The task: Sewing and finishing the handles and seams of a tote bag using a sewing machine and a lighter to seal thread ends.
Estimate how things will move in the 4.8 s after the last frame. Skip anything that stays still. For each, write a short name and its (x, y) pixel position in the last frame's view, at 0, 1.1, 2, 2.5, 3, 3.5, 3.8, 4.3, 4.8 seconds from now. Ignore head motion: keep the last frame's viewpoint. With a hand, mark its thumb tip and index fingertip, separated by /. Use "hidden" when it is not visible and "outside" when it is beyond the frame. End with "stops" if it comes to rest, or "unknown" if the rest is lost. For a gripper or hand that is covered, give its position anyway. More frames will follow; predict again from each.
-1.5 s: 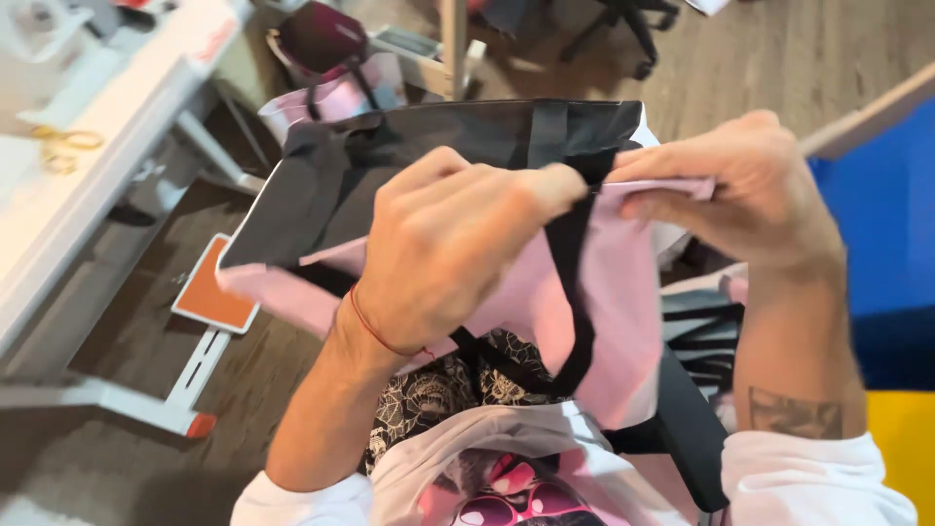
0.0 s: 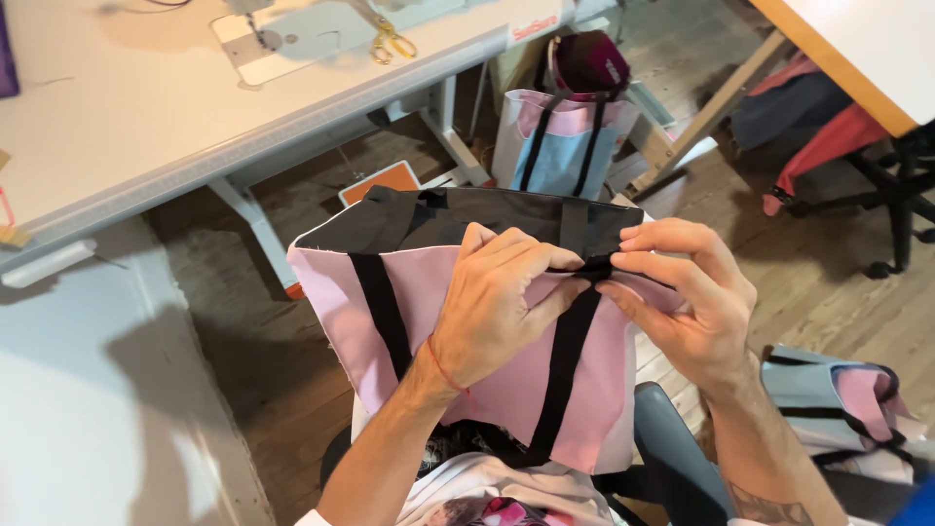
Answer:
pink tote bag with black handles and lining: (475, 321) (468, 289) (424, 287) (391, 197) (360, 127) (353, 95) (346, 88) (329, 120) (336, 142)
left hand: (580, 292)/(573, 265) (554, 274)/(548, 246) (520, 275)/(505, 255) (494, 177)/(480, 157) (471, 152)/(461, 126) (427, 113)/(412, 100) (424, 105)/(410, 89) (418, 98)/(405, 76) (416, 106)/(416, 95)
right hand: (603, 284)/(621, 256) (581, 271)/(592, 258) (549, 268)/(548, 250) (526, 174)/(526, 156) (534, 163)/(533, 144) outside outside (457, 93)/(463, 52) (445, 106)/(450, 95)

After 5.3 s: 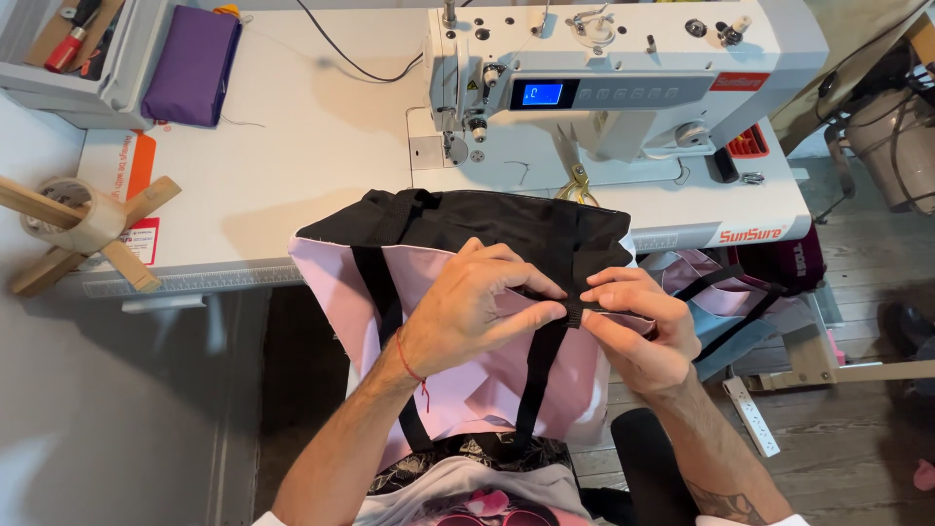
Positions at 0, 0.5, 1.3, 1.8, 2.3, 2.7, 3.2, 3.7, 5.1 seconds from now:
left hand: (560, 319)/(558, 301) (565, 304)/(562, 288) (564, 300)/(561, 285) (568, 299)/(563, 288) (573, 327)/(567, 295) (571, 332)/(570, 297) (576, 325)/(574, 299) (579, 323)/(579, 301) (586, 328)/(591, 300)
right hand: (582, 312)/(588, 316) (582, 329)/(592, 321) (575, 305)/(579, 290) (578, 313)/(585, 298) (587, 319)/(580, 303) (583, 321)/(576, 310) (581, 316)/(602, 306) (580, 331)/(613, 312) (616, 320)/(636, 288)

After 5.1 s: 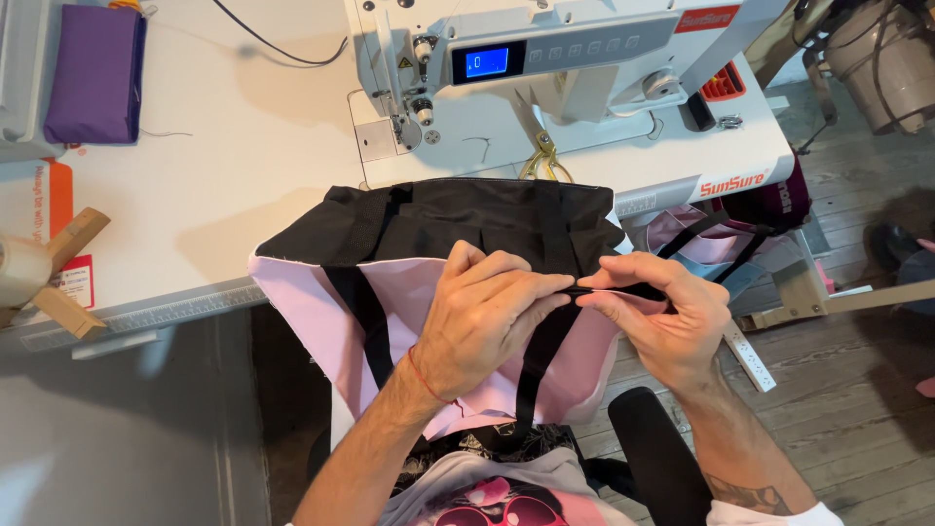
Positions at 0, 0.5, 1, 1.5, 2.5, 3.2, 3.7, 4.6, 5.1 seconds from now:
pink tote bag with black handles and lining: (438, 304) (439, 304) (442, 304) (446, 302) (475, 290) (478, 256) (434, 325) (67, 187) (108, 201)
left hand: (563, 306)/(564, 278) (569, 315)/(563, 285) (551, 316)/(566, 287) (567, 321)/(570, 286) (557, 354)/(533, 342) (482, 395)/(494, 391) (474, 393)/(469, 379) outside (335, 244)/(328, 220)
right hand: (594, 292)/(612, 257) (589, 299)/(599, 270) (591, 300)/(585, 273) (588, 301)/(586, 277) (604, 227)/(604, 211) (612, 157)/(615, 145) (481, 383)/(453, 380) (319, 205)/(332, 203) (326, 210)/(332, 206)

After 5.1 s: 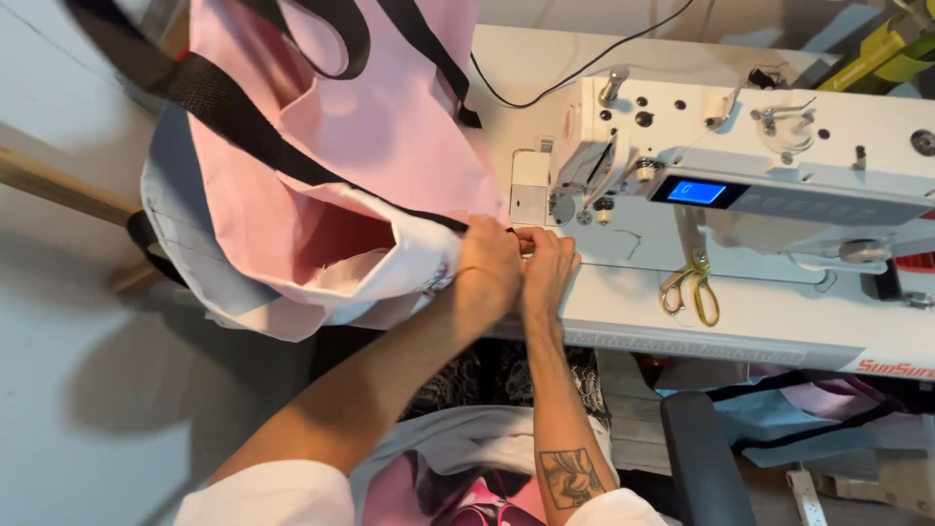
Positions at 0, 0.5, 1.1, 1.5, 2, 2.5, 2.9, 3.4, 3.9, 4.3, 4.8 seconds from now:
pink tote bag with black handles and lining: (321, 175) (332, 200) (313, 220) (305, 209) (315, 204) (311, 209) (311, 208) (322, 203) (327, 205) (325, 210) (329, 198)
left hand: (511, 278)/(509, 249) (483, 267)/(489, 244) (484, 262)/(488, 249) (491, 257)/(493, 249) (491, 258)/(494, 246) (489, 265)/(496, 252) stops
right hand: (510, 239)/(516, 236) (511, 240)/(522, 232) (516, 270)/(526, 244) (501, 279)/(509, 253) (501, 280)/(512, 260) (501, 276)/(508, 255) (499, 284)/(505, 267) (497, 284)/(510, 257) (503, 285)/(519, 278) (500, 286)/(514, 264) (500, 290)/(503, 266)

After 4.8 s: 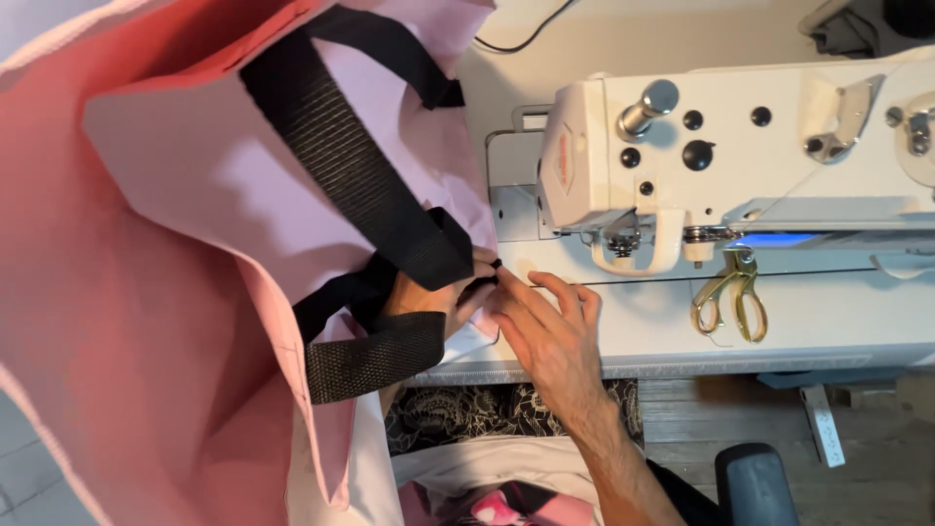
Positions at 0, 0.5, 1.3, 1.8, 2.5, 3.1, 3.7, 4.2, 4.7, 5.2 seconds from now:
pink tote bag with black handles and lining: (241, 248) (235, 235) (221, 258) (254, 264) (247, 265) (248, 263) (242, 271) (239, 273) (223, 249) (239, 242)
left hand: (486, 288)/(487, 269) (476, 299)/(484, 272) (480, 293)/(488, 272) (499, 284)/(504, 264) (501, 265)/(504, 236) (498, 260)/(504, 231) (504, 269)/(505, 235) (505, 254)/(503, 236) (495, 262)/(504, 241) (497, 267)/(508, 238)
right hand: (499, 324)/(499, 295) (491, 321)/(504, 283) (497, 335)/(494, 301) (520, 308)/(515, 286) (518, 292)/(517, 276) (518, 292)/(517, 275) (553, 276)/(563, 251) (510, 287)/(529, 249) (512, 282)/(526, 247) (516, 280)/(523, 250)

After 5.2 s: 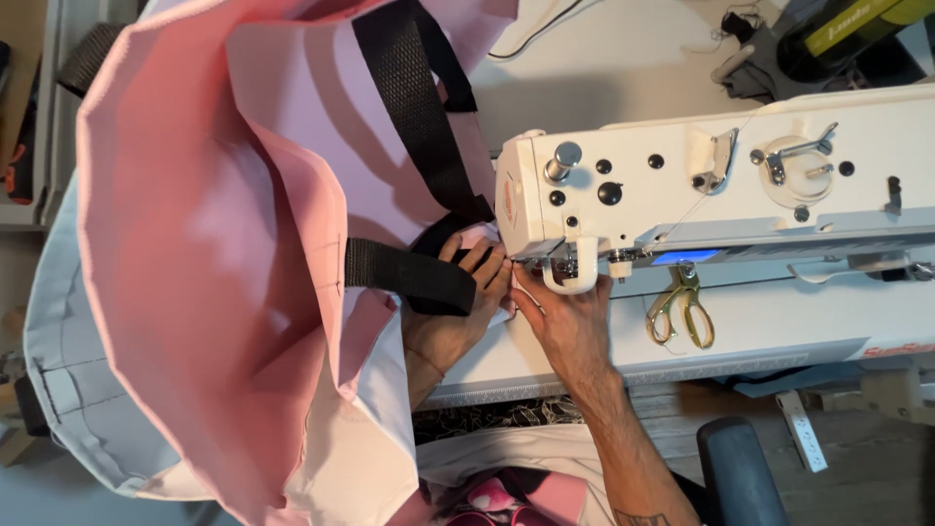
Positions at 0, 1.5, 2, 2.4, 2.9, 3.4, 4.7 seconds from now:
pink tote bag with black handles and lining: (263, 256) (264, 267) (257, 265) (261, 266) (268, 266) (257, 278) (265, 288)
right hand: (514, 298)/(520, 270) (517, 295)/(523, 264) (542, 302)/(564, 269) (751, 307)/(780, 273) (736, 312)/(768, 273) (735, 309)/(768, 269) (509, 342)/(516, 304)

